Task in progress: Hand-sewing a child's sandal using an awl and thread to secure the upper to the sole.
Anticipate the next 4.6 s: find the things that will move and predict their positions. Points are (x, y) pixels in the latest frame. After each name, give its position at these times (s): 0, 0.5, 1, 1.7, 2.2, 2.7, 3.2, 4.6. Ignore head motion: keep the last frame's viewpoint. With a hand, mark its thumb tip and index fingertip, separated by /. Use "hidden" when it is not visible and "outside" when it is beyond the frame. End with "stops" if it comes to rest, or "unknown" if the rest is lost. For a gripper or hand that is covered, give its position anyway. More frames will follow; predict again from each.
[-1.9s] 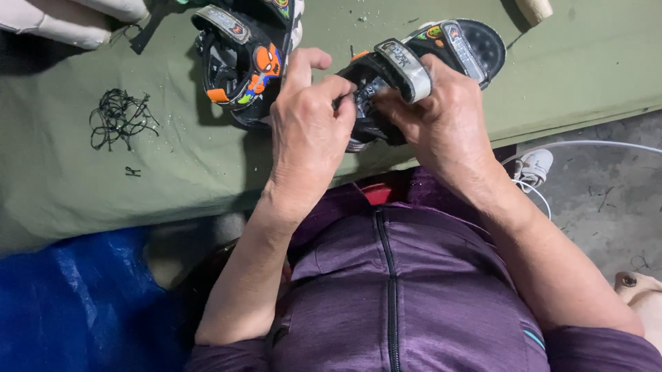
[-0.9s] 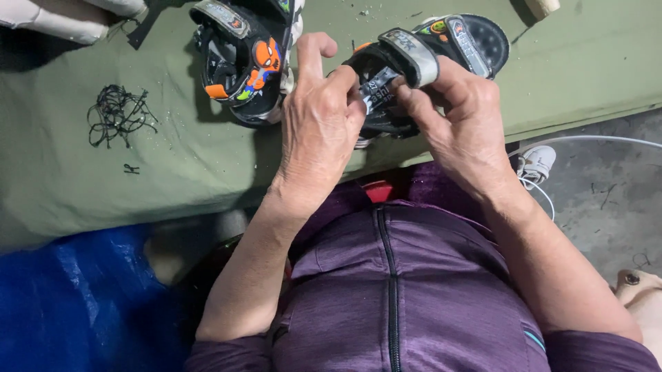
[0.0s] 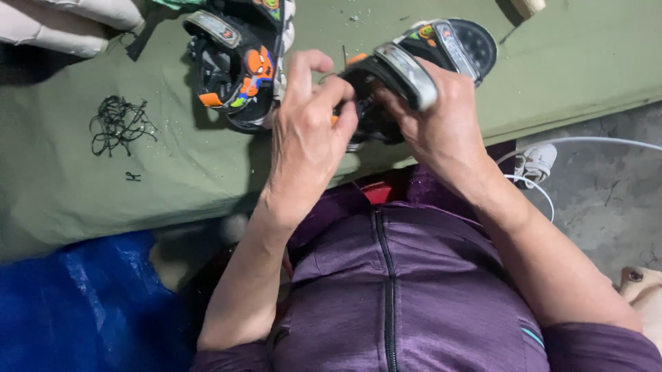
black child's Spider-Man sandal: (409, 77) (393, 80) (396, 84) (407, 76) stops
black sewing thread: (336, 72) (322, 77) (329, 73) (347, 94) (355, 93) (360, 90) stops
left hand: (343, 99)/(344, 97) (343, 143)/(338, 151) (324, 109)/(336, 104) (333, 94)/(345, 91) (324, 88)/(332, 99) (339, 97)/(347, 90) (334, 94)/(336, 89) (340, 79)/(337, 91)
right hand: (381, 85)/(389, 84) (388, 110)/(391, 106) (367, 91)/(375, 90) (375, 99)/(384, 96) (372, 90)/(389, 99) (377, 90)/(381, 86) (365, 97)/(371, 83) (369, 89)/(372, 90)

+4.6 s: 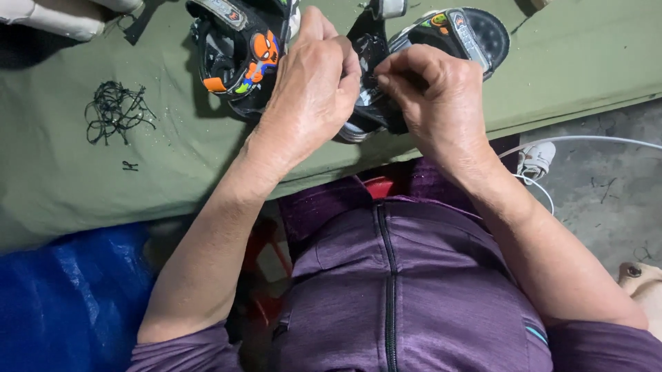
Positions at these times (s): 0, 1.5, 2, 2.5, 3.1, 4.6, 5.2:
black sewing thread: (369, 72) (367, 88) (363, 82) (361, 81) (362, 85) (415, 63) (381, 44)
left hand: (348, 63)/(345, 76) (346, 72)/(351, 72) (349, 81)/(354, 74) (351, 78)/(356, 79) (346, 81)/(345, 81) (336, 74)/(331, 31) (368, 117)/(335, 71)
right hand: (377, 74)/(382, 75) (380, 92)/(391, 95) (373, 85)/(376, 95) (370, 84)/(372, 90) (371, 88)/(374, 89) (503, 17)/(512, 26) unknown

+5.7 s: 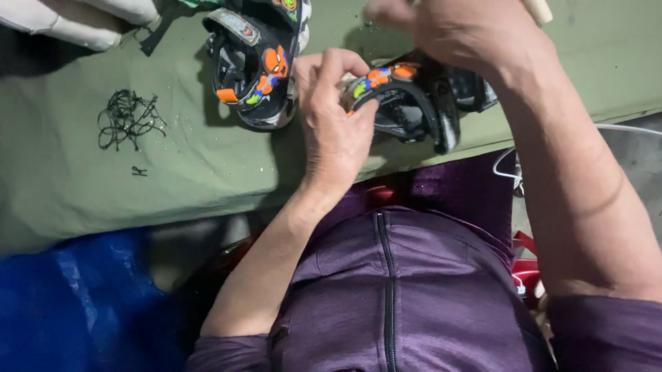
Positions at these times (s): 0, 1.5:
left hand: (366, 98)/(365, 77) (369, 72)/(364, 62)
right hand: (358, 27)/(391, 46) (357, 26)/(351, 32)

